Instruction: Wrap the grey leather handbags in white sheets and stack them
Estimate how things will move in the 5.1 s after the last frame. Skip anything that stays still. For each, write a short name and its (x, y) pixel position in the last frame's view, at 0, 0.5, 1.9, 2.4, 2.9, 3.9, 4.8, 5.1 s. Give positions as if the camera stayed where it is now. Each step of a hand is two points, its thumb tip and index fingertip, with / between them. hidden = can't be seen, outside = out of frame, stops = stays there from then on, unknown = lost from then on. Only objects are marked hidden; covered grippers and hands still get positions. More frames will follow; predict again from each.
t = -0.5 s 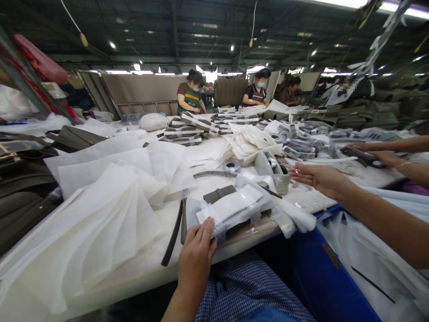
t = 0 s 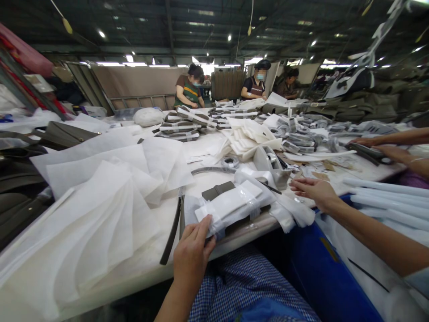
grey leather handbag with white wrapping: (228, 206) (227, 206) (226, 205) (224, 207) (226, 209) (225, 200) (213, 193) (221, 195)
coiled grey strap in clear wrap: (229, 162) (229, 162) (229, 162) (229, 162) (229, 162) hidden hidden (266, 146)
left hand: (209, 234)/(210, 216) (209, 233)/(209, 216) (210, 235)/(215, 220) (211, 237)/(216, 222) (211, 236)/(215, 220) (186, 205)/(164, 193) (164, 179)/(181, 178) (186, 147)/(191, 150)
right hand: (291, 183)/(292, 183) (281, 199)/(276, 198) (205, 211)/(202, 201) (198, 194)/(200, 190) (194, 208)/(199, 204) (240, 165)/(239, 168) (235, 154)/(238, 158) (265, 148)/(260, 152)

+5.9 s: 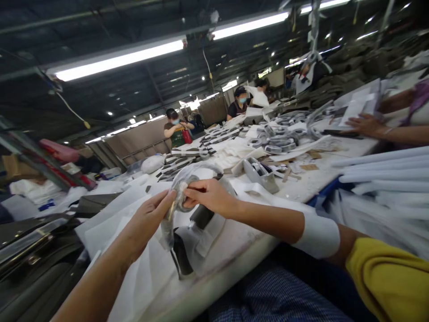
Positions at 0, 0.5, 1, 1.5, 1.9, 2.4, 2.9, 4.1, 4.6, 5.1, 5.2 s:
grey leather handbag with white wrapping: (202, 225) (205, 218) (205, 216) (202, 221) (196, 229) (194, 230) (194, 230) (194, 234) (196, 237) (202, 232) (199, 231)
cream paper strip: hidden hidden hidden (223, 181) (194, 195) (188, 200) (181, 206) (188, 195) (189, 199) (190, 195) (189, 193)
left hand: (180, 193)/(186, 193) (178, 188)/(180, 187) (180, 188)/(181, 187) (177, 190)/(184, 184) (181, 196)/(189, 187) (185, 201)/(190, 189) (185, 199)/(188, 183) (187, 202)/(191, 195) (181, 203)/(184, 192) (188, 206)/(187, 188) (188, 202)/(188, 188)
right hand: (180, 193)/(181, 199) (281, 164)/(286, 171) (288, 171)/(289, 175) (234, 182)/(236, 187) (193, 195)/(196, 200) (189, 192)/(187, 198) (188, 195)/(189, 198) (188, 198)/(194, 199) (186, 201)/(195, 202) (193, 197)/(195, 200) (192, 197)/(193, 199)

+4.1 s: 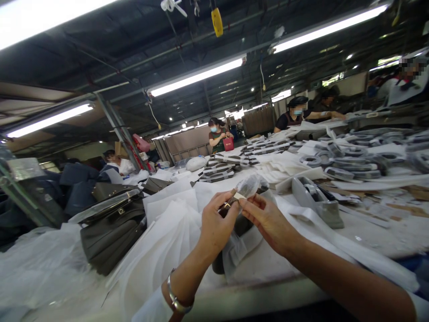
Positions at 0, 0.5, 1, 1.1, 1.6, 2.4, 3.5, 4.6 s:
grey leather handbag with white wrapping: (241, 234) (243, 238) (248, 235) (246, 234) (247, 224) (246, 223) (244, 234) (247, 233)
left hand: (237, 203)/(241, 198) (232, 203)/(236, 193) (237, 207)/(238, 190) (239, 203)/(239, 190) (238, 201)/(232, 194) (238, 200)/(232, 192) (238, 211)/(237, 198) (242, 209)/(235, 197)
right hand: (241, 199)/(243, 202) (239, 201)/(244, 205) (245, 199)/(244, 203) (245, 199)/(243, 202) (304, 189)/(302, 189) (332, 207)/(333, 209) (244, 208)/(246, 216) (248, 205)/(246, 210)

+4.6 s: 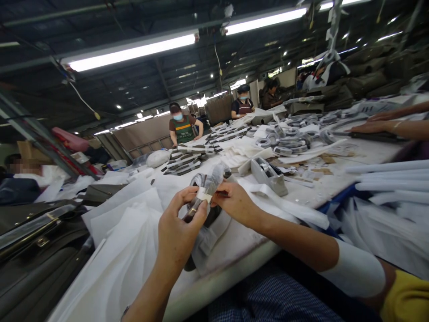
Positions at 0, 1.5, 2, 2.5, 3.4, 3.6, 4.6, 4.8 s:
grey leather handbag with white wrapping: (212, 225) (198, 221) stops
cream paper strip: (204, 195) (196, 191) stops
brown hang tag with white labels and string: hidden hidden (279, 163) (252, 206) (234, 217) (231, 200) (245, 252) (250, 244)
left hand: (203, 202)/(195, 191) (190, 195)/(181, 188) (249, 194)/(244, 176) (250, 192)/(249, 191) (226, 192)/(226, 187) (225, 196)/(225, 191) (210, 215)/(212, 206) (176, 215)/(175, 202)

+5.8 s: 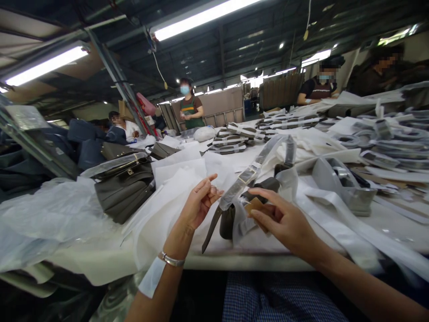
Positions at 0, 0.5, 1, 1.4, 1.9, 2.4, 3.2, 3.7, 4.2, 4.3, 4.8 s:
grey leather handbag with white wrapping: (249, 207) (249, 207) (249, 207) (249, 207) (249, 207) (252, 211) (253, 207) (256, 201) (254, 205) (254, 203) (258, 207)
brown hang tag with white labels and string: (257, 211) (239, 205) (234, 188) (233, 183) (238, 189) (237, 196) (235, 208) (232, 216) (246, 217) (246, 217) (248, 221)
left hand: (212, 182)/(216, 176) (222, 191)/(218, 173) (224, 195)/(220, 175) (228, 191)/(220, 167) (234, 197)/(225, 166) (222, 197)/(233, 176) (224, 220)/(218, 195) (222, 216)/(223, 212) (223, 210)/(225, 207) (223, 210)/(225, 208) (224, 215)/(227, 215)
right hand: (254, 212)/(249, 194) (245, 200)/(232, 191) (240, 188)/(233, 191) (239, 191)/(230, 172) (238, 195)/(222, 171) (237, 190)/(236, 199) (231, 215)/(225, 202) (238, 211)/(230, 201) (233, 212)/(233, 207) (234, 214)/(234, 207) (240, 215)/(237, 211)

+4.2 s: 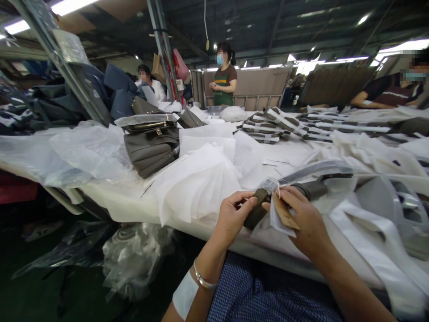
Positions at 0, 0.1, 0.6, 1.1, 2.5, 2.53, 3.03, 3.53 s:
left hand: (258, 199)/(257, 196) (257, 199)/(256, 197) (257, 203)/(257, 204) (260, 206)/(259, 207) (264, 203)/(260, 203) (263, 203)/(260, 202) (261, 200)/(260, 198) (265, 200)/(261, 197)
right hand: (268, 204)/(269, 199) (269, 206)/(269, 200) (275, 210)/(272, 204) (272, 210)/(272, 210) (279, 213)/(277, 210) (279, 213)/(276, 209) (272, 206)/(273, 206) (272, 203)/(269, 198)

